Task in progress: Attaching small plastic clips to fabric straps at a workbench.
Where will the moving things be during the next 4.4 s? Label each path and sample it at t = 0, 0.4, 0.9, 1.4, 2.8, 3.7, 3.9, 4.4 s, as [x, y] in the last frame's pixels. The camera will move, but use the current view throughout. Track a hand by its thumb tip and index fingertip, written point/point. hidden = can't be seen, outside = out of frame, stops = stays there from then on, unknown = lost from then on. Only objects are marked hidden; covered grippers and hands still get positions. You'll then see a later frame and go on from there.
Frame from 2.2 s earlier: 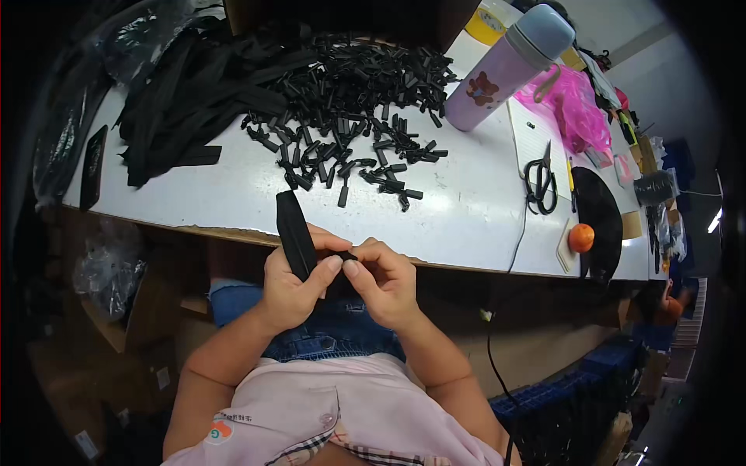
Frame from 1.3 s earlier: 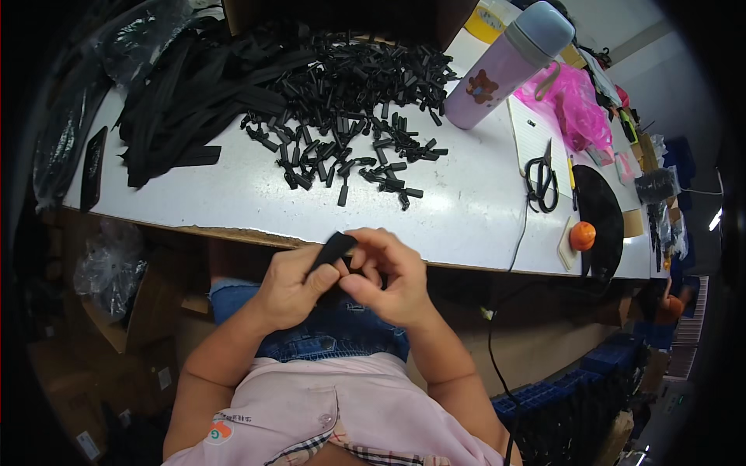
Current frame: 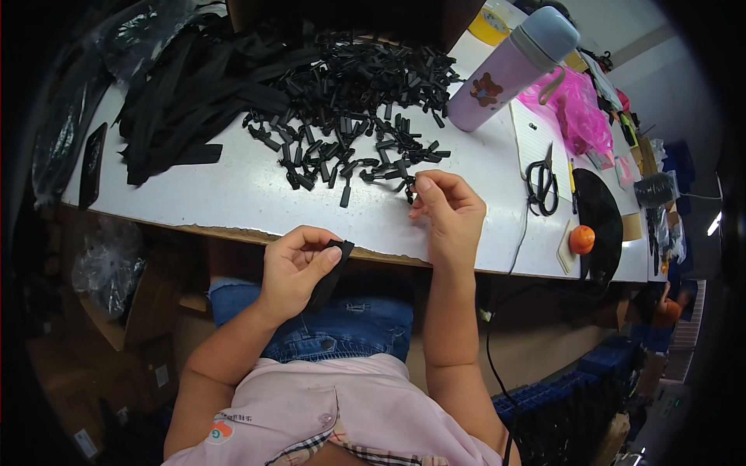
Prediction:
small black zipper clip: [410, 192] [351, 229] [349, 236] [347, 238] [347, 245] hidden hidden hidden
bundle of black fabric straps: [224, 83] [224, 83] [224, 83] [224, 83] [224, 83] [224, 83] [225, 67] outside
left hand: [337, 254]/[339, 240] [343, 255]/[345, 247] [334, 252]/[335, 231] [338, 261]/[347, 245] [334, 266]/[340, 255] [209, 89]/[229, 38] [213, 83]/[232, 46] [239, 13]/[235, 4]
right hand: [420, 182]/[417, 180] [364, 251]/[361, 242] [349, 254]/[352, 247] [355, 258]/[357, 257] [347, 272]/[352, 262] [359, 253]/[365, 234] [362, 253]/[367, 235] [333, 230]/[336, 201]

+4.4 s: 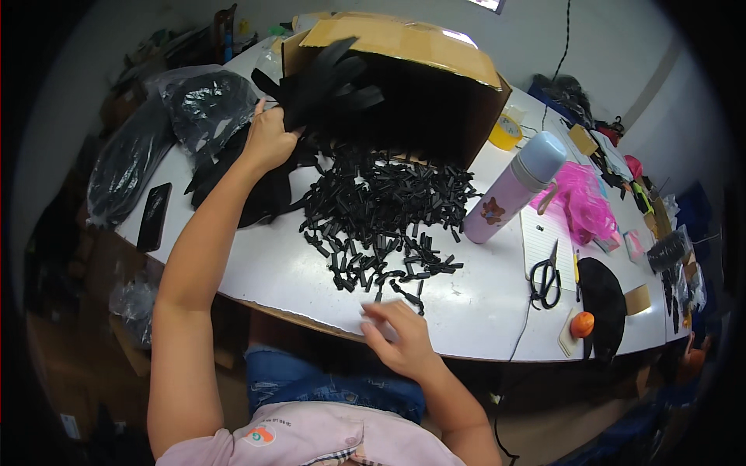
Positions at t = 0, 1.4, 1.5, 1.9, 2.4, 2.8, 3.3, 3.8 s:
bundle of black fabric straps: [297, 111] [330, 138] [352, 135] [355, 140] [352, 149] [317, 122] [327, 135] [336, 175]
left hand: [300, 129]/[296, 117] [339, 128]/[326, 138] [362, 132]/[351, 138] [383, 143]/[378, 133] [368, 155]/[360, 126] [328, 103]/[319, 96] [356, 126]/[354, 114] [341, 118]/[346, 124]
right hand: [367, 323]/[371, 302] [430, 126]/[420, 131] [402, 115]/[383, 120] [430, 130]/[367, 106] [345, 146]/[360, 101] [490, 129]/[505, 101] [373, 108]/[370, 103] [326, 193]/[331, 176]

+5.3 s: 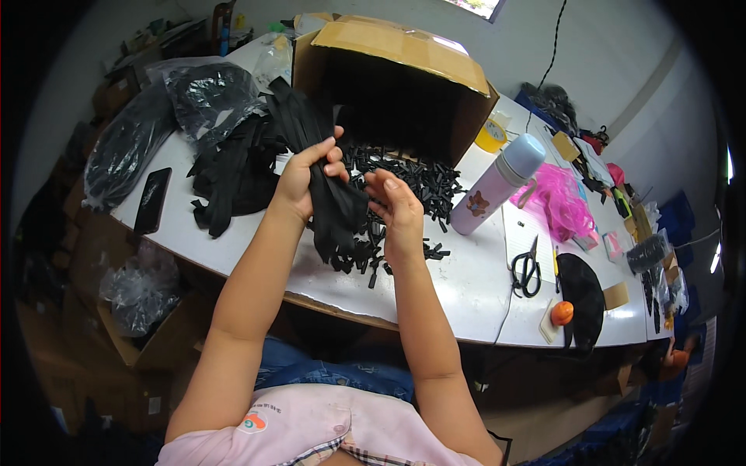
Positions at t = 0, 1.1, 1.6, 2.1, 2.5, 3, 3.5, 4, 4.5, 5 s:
bundle of black fabric straps: [319, 169] [300, 178] [332, 207] [329, 206] [328, 208] [307, 196] [340, 218] [343, 229] [343, 289] [336, 299]
left hand: [325, 137]/[334, 129] [297, 148]/[298, 143] [312, 172]/[354, 185] [334, 175]/[338, 172] [337, 167]/[338, 166] [309, 163]/[308, 166] [336, 188]/[352, 198] [363, 240]/[366, 238] [361, 313]/[359, 312] [354, 326]/[357, 321]
right hand: [390, 181]/[383, 169] [456, 201]/[424, 203] [349, 189]/[337, 205] [357, 214]/[365, 225] [353, 237]/[372, 224] [374, 265]/[367, 247] [380, 188]/[389, 165] [355, 258]/[377, 225] [374, 281]/[362, 273] [387, 284]/[378, 290]

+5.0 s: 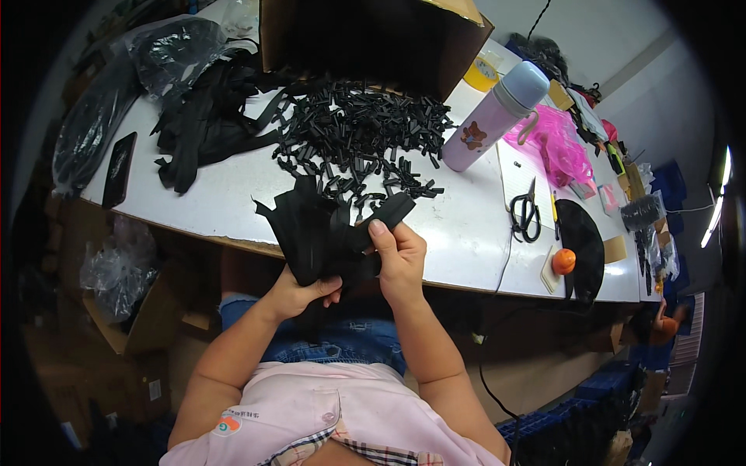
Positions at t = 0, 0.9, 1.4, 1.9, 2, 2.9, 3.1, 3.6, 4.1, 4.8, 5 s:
bundle of black fabric straps: [317, 247] [249, 253] [280, 264] [287, 259] [277, 278] [299, 241] [296, 244] [305, 245] stops
small black zipper clip: hidden hidden [379, 222] [379, 222] [379, 222] [374, 229] [373, 230] [349, 254] stops
left hand: [340, 278]/[343, 271] [297, 264]/[291, 251] [334, 281]/[330, 260] [332, 286]/[329, 267] [331, 284]/[331, 273] [338, 266]/[328, 236] [330, 261]/[320, 233] [342, 269]/[337, 245] stops
right hand: [375, 225]/[365, 232] [361, 214]/[366, 183] [346, 278]/[348, 274] [341, 279]/[341, 282] [340, 279]/[340, 283] [369, 240]/[371, 235] [377, 238]/[380, 229] [356, 260]/[354, 252] [356, 263]/[355, 254] [351, 267]/[355, 269] [350, 268]/[351, 272]

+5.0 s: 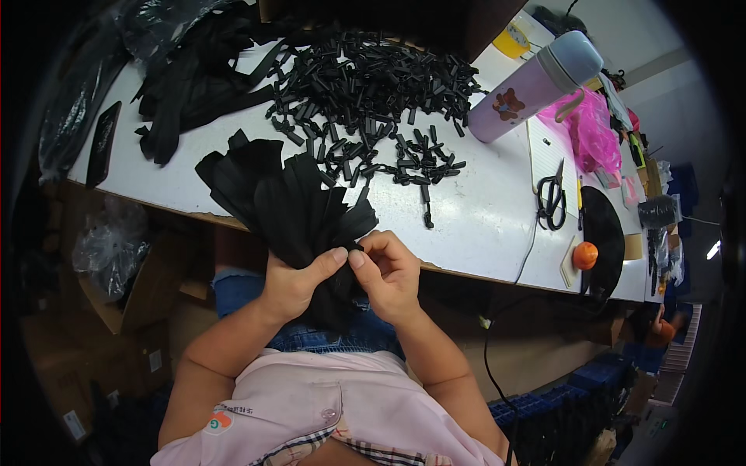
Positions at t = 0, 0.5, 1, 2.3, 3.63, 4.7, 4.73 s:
bundle of black fabric straps: [298, 224] [290, 222] [267, 228] [268, 222] [305, 223] [294, 219] [294, 219]
left hand: [341, 254]/[340, 225] [337, 255]/[337, 236] [329, 252]/[328, 228] [333, 257]/[332, 244] [349, 253]/[346, 227] stops
right hand: [354, 254]/[356, 257] [352, 261]/[357, 257] [351, 258]/[352, 254] [368, 221]/[370, 210] [368, 251]/[367, 241] [360, 254]/[363, 254] [361, 254]/[363, 254]

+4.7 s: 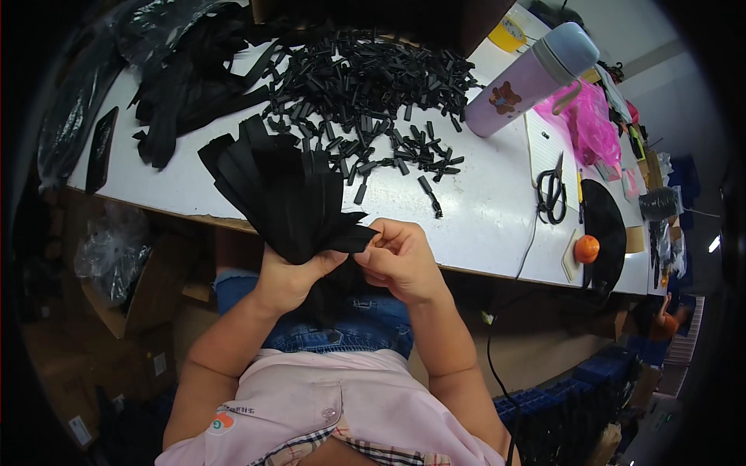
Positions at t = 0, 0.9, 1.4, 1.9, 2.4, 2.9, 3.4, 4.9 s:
bundle of black fabric straps: [291, 219] [283, 220] [277, 226] [262, 221] [272, 214] [297, 228] [308, 224] [300, 238]
left hand: [344, 253]/[342, 228] [337, 245]/[334, 233] [336, 259]/[332, 236] [327, 243]/[323, 229] [322, 233]/[320, 226] [344, 261]/[335, 229] [352, 265]/[345, 238] [347, 272]/[347, 262]
right hand: [359, 252]/[361, 252] [348, 251]/[347, 251] [351, 258]/[348, 256] [331, 291]/[346, 287] [327, 280]/[337, 270] [349, 252]/[348, 246] [359, 251]/[364, 244] [354, 273]/[361, 260]

